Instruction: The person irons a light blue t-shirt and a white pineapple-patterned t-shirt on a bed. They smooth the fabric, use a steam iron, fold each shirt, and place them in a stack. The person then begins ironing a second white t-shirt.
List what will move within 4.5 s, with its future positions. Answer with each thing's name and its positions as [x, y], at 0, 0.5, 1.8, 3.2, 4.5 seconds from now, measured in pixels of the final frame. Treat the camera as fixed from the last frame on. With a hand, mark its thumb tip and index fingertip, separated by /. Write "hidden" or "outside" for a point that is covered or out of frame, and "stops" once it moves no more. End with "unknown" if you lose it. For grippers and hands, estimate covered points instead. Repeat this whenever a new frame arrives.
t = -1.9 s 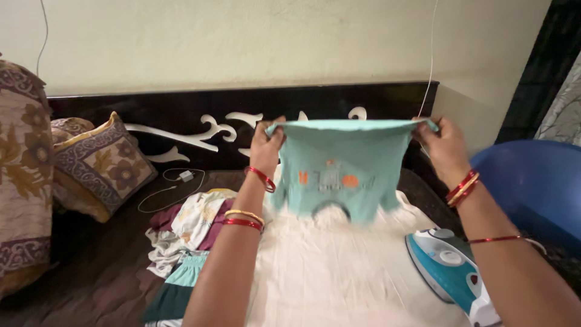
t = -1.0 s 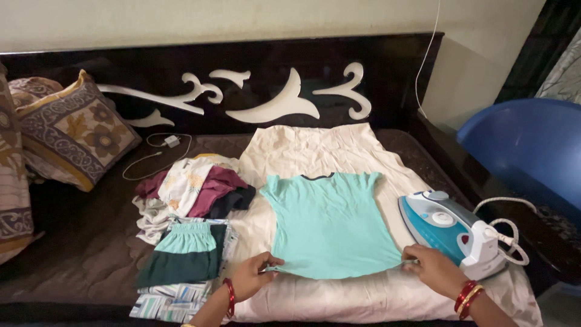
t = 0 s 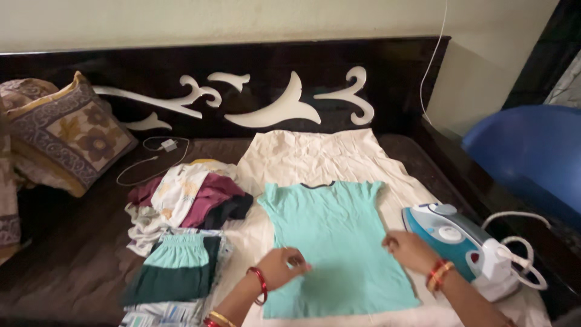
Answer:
left hand: [309, 268]/[301, 268] [337, 276]/[323, 247] [329, 273]/[319, 246] [266, 198]/[260, 195] [305, 193]/[302, 180]
right hand: [395, 244]/[389, 246] [371, 184]/[374, 186] [358, 192]/[365, 180] [325, 215]/[335, 199] [325, 214]/[333, 199]

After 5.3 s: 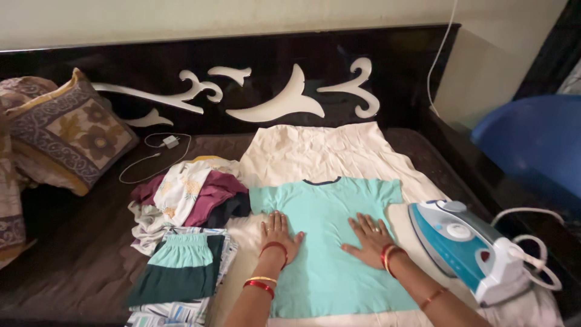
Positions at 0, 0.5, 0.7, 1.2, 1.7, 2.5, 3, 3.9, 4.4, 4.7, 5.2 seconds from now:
teal and white steam iron: [468, 247] [468, 247] [468, 247] [468, 247] [468, 247] [440, 246] [372, 221] [371, 264] [332, 195] [332, 202] [354, 295]
left hand: [301, 233]/[281, 214] [276, 281]/[277, 269] [300, 264]/[294, 248] [375, 281]/[364, 245] [375, 326]/[372, 288] [338, 287]/[323, 258] [349, 292]/[332, 257] [340, 296]/[304, 256] [341, 297]/[307, 258] [329, 286]/[303, 249] [280, 254]/[279, 229]
right hand: [344, 247]/[352, 218] [381, 313]/[380, 294] [370, 303]/[367, 285] [385, 321]/[385, 308] [429, 227]/[435, 219] [422, 225]/[452, 217] [358, 198]/[377, 197] [364, 245]/[375, 230] [337, 171]/[339, 168] [337, 181]/[337, 177] [363, 276]/[348, 251]

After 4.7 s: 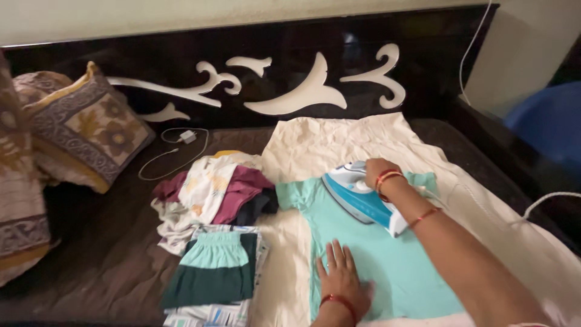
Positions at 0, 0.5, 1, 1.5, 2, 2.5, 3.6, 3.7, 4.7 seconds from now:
light blue t-shirt: [365, 243] [365, 243] [365, 243] [365, 243] [365, 243] [365, 243] [364, 236] [361, 239] [344, 241]
teal and white steam iron: [363, 197] [400, 294] [404, 214] [401, 206] [473, 290] [518, 239] [534, 250] stops
left hand: [371, 284]/[341, 246] [319, 251]/[318, 225] [378, 277]/[351, 245] [375, 272]/[343, 238] [368, 277]/[334, 241] [366, 277]/[334, 242] [457, 206]/[436, 185] [446, 194]/[427, 175] [367, 187]/[354, 174]
right hand: [370, 175]/[369, 171] [414, 274]/[394, 249] [416, 191]/[414, 185] [413, 183]/[413, 181] [495, 265]/[483, 248] [535, 203]/[540, 200] [450, 285]/[455, 272] [448, 283]/[450, 271] [414, 289]/[409, 276]

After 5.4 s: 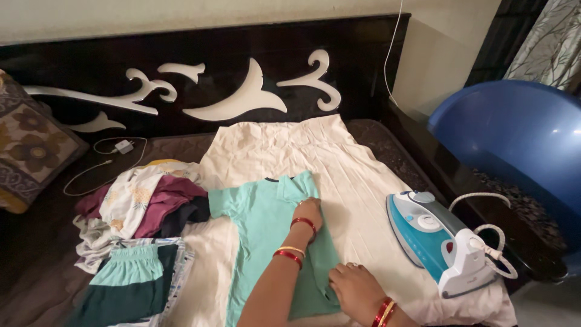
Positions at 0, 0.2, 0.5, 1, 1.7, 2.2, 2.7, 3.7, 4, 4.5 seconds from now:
left hand: [314, 209]/[319, 205] [318, 212]/[320, 200] [327, 225]/[321, 204] [337, 313]/[326, 268] [310, 299]/[307, 265] [311, 301]/[307, 263] [313, 302]/[309, 266] [317, 298]/[315, 264] [316, 301]/[315, 265] [314, 305]/[313, 264]
right hand: [334, 288]/[336, 285] [341, 301]/[342, 294] [342, 304]/[349, 298] [348, 289]/[355, 286] [271, 218]/[271, 208] [271, 226]/[270, 210] [265, 208]/[262, 197] [260, 218]/[263, 212] [262, 222]/[266, 213] [265, 220]/[268, 208]

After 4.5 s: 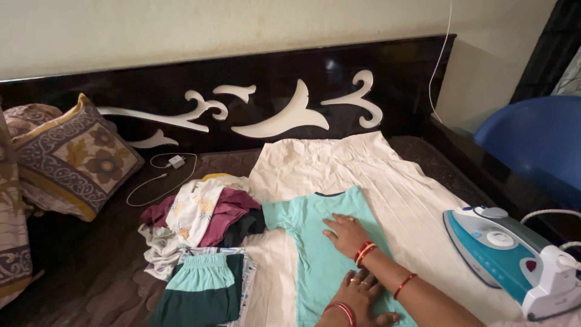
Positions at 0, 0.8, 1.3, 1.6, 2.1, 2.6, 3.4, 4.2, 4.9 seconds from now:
teal and white steam iron: [510, 256] [510, 256] [510, 256] [492, 249] [403, 239] [382, 217] [427, 290] [383, 219] [467, 237]
left hand: [395, 322]/[384, 278] [389, 309]/[381, 292] [390, 311]/[378, 279] [391, 319]/[384, 284] [391, 324]/[387, 293] [395, 324]/[388, 296] [382, 299]/[366, 266] [384, 305]/[369, 275] [350, 290]/[330, 261]
right hand: [326, 232]/[328, 220] [378, 273]/[378, 245] [481, 222]/[489, 209] [478, 220]/[499, 212] [394, 211]/[410, 203] [383, 192]/[388, 186] [421, 257]/[432, 242] [385, 190]/[390, 185] [428, 192]/[432, 182]

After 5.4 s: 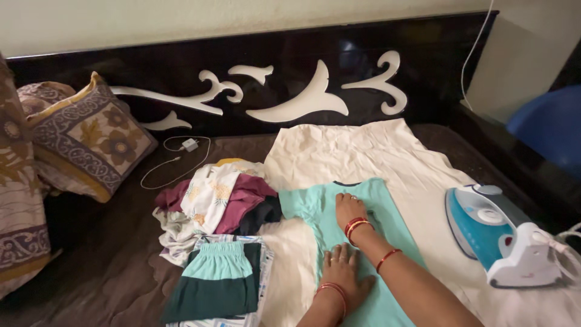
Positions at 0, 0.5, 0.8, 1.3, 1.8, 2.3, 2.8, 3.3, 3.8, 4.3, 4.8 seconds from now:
teal and white steam iron: [497, 234] [497, 234] [497, 234] [497, 234] [497, 234] [497, 234] [487, 235] [394, 212] [391, 215] [390, 207] [492, 248]
left hand: [373, 279]/[352, 248] [374, 279]/[355, 248] [375, 278]/[355, 249] [375, 279]/[354, 249] [373, 278]/[354, 249] [372, 277]/[354, 248] [370, 276]/[355, 249] [370, 278]/[356, 252] [369, 276]/[355, 252] [368, 277]/[355, 252] [345, 271]/[328, 253]
right hand: [342, 203]/[342, 198] [357, 195]/[359, 188] [344, 209]/[345, 202] [382, 189]/[386, 180] [370, 200]/[370, 188] [393, 200]/[396, 181] [468, 203]/[488, 209] [384, 185]/[399, 179] [377, 191]/[392, 186] [376, 186]/[392, 181] [472, 211]/[492, 208]

